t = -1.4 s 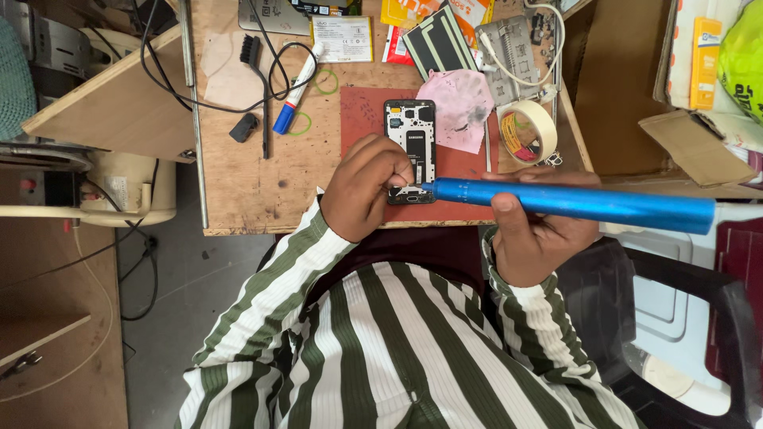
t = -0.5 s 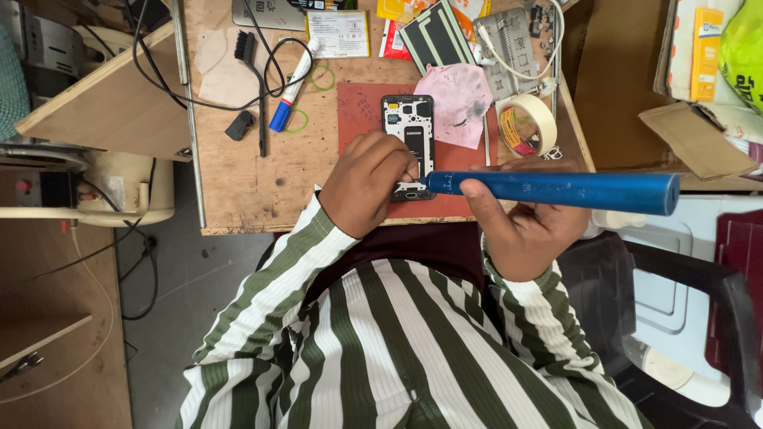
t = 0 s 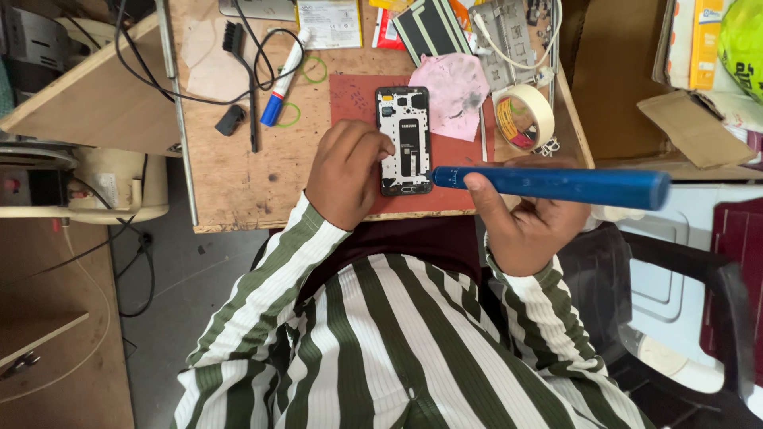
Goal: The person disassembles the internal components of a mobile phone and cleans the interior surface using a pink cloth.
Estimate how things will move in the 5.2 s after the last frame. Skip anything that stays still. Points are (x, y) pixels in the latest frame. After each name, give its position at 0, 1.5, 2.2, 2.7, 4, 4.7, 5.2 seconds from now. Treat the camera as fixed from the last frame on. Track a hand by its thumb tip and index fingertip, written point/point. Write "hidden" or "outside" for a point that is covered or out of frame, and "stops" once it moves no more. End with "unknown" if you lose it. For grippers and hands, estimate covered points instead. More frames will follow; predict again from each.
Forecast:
blue electric screwdriver: (548, 185) (480, 179) (478, 183) (484, 183) (489, 189) stops
left hand: (373, 161)/(385, 152) (386, 217)/(391, 197) (387, 214)/(391, 195) unknown
right hand: (472, 178)/(504, 179) (443, 181)/(463, 183) (443, 180)/(460, 187) (448, 179)/(465, 189) (449, 184)/(469, 188) stops

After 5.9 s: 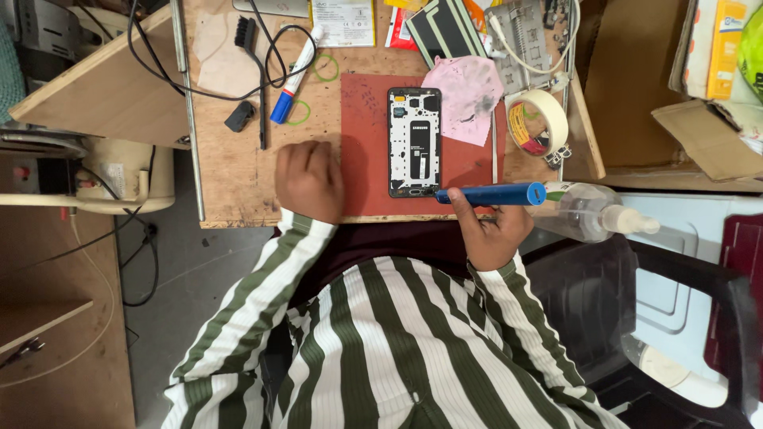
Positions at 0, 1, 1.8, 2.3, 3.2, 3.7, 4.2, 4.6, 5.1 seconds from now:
blue electric screwdriver: (492, 194) (539, 215) (523, 212) (543, 204) (544, 206) (495, 273) (493, 279) (491, 280) (507, 274)
left hand: (332, 157)/(332, 146) (384, 193)/(390, 197) (376, 189)/(379, 188) (315, 120)/(317, 118) (352, 121)/(354, 124) (394, 159)/(401, 165) (396, 160)/(408, 160) stops
right hand: (455, 189)/(473, 193) (489, 209)/(508, 205) (476, 207)/(497, 203) (492, 198)/(516, 201) (494, 199)/(519, 196) (448, 248)/(490, 232) (446, 251)/(489, 239) (443, 252)/(487, 240) (460, 251)/(502, 232)

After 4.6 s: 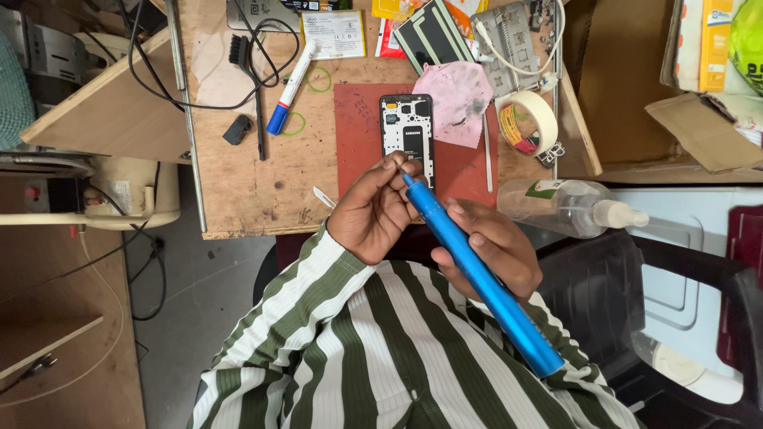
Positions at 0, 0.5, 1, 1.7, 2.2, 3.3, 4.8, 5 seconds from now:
blue electric screwdriver: (480, 275) (497, 270) (498, 229) (442, 193) (435, 195) (434, 199) (426, 198) (423, 197)
left hand: (389, 165)/(402, 164) (387, 166)/(403, 164) (348, 161)/(353, 162) (370, 222)/(374, 208) (373, 223)/(375, 208) (377, 225)/(384, 200) stops
right hand: (434, 250)/(475, 236) (451, 248)/(490, 228) (448, 219)/(477, 202) (407, 196)/(418, 190) (402, 199)/(412, 190) (401, 202)/(411, 193) (396, 202)/(406, 194) (394, 201)/(405, 194)

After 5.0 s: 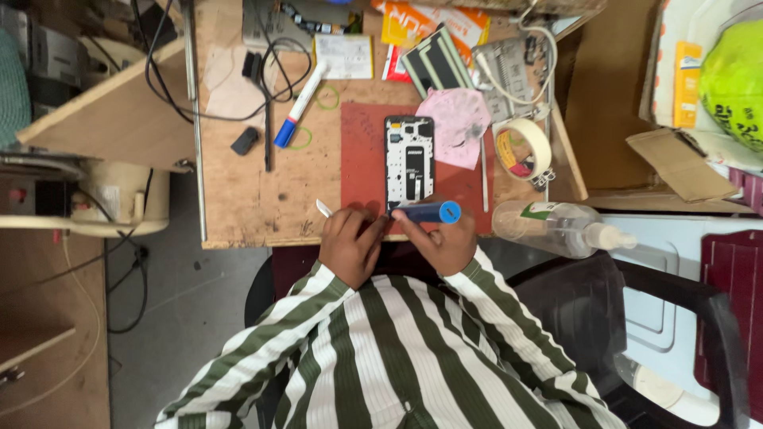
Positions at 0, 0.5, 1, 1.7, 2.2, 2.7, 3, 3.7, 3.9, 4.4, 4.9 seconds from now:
blue electric screwdriver: (427, 212) (422, 218) (427, 211) (431, 209) (431, 209) (506, 196) (497, 188) (493, 189) (494, 187) (508, 187) (506, 187)
left hand: (378, 238)/(385, 216) (378, 239)/(383, 216) (379, 237)/(385, 212) (379, 236)/(386, 211) (379, 236)/(386, 211) (379, 234)/(385, 210) (381, 235)/(385, 205) (418, 211)/(414, 169) (419, 207)/(416, 165) (376, 203)/(376, 196) (347, 173)/(343, 172)
right hand: (399, 215)/(409, 209) (397, 218)/(406, 212) (402, 212)/(406, 205) (403, 209)/(410, 204) (404, 208)/(413, 204) (470, 189)/(482, 196) (468, 181)/(480, 192) (465, 182)/(471, 187) (468, 180)/(476, 186) (481, 177)/(492, 185) (478, 180)/(493, 185)

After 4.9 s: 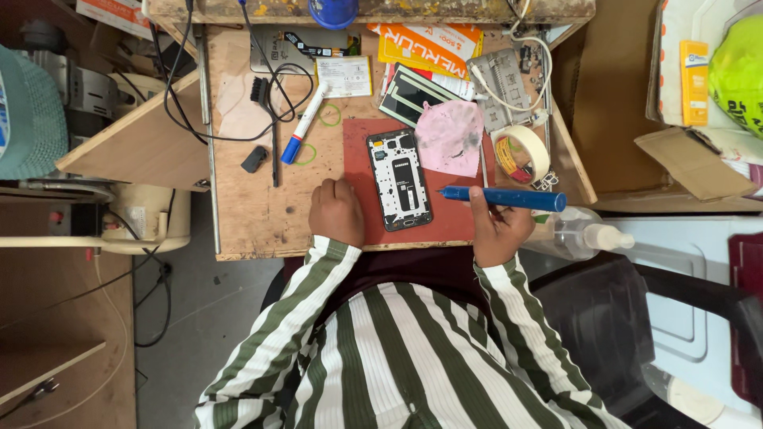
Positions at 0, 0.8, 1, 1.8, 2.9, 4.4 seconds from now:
blue electric screwdriver: (503, 197) (509, 245) (515, 245) (516, 245) (491, 151) (451, 133)
left hand: (351, 190)/(347, 189) (380, 211)/(383, 220) (381, 211)/(382, 220) (379, 213)/(383, 216) (422, 218)/(412, 181) (435, 226)/(419, 178)
right hand: (475, 191)/(490, 195) (464, 239)/(481, 230) (469, 240)/(486, 227) (469, 240)/(488, 229) (453, 149)/(469, 151) (422, 138)/(438, 130)

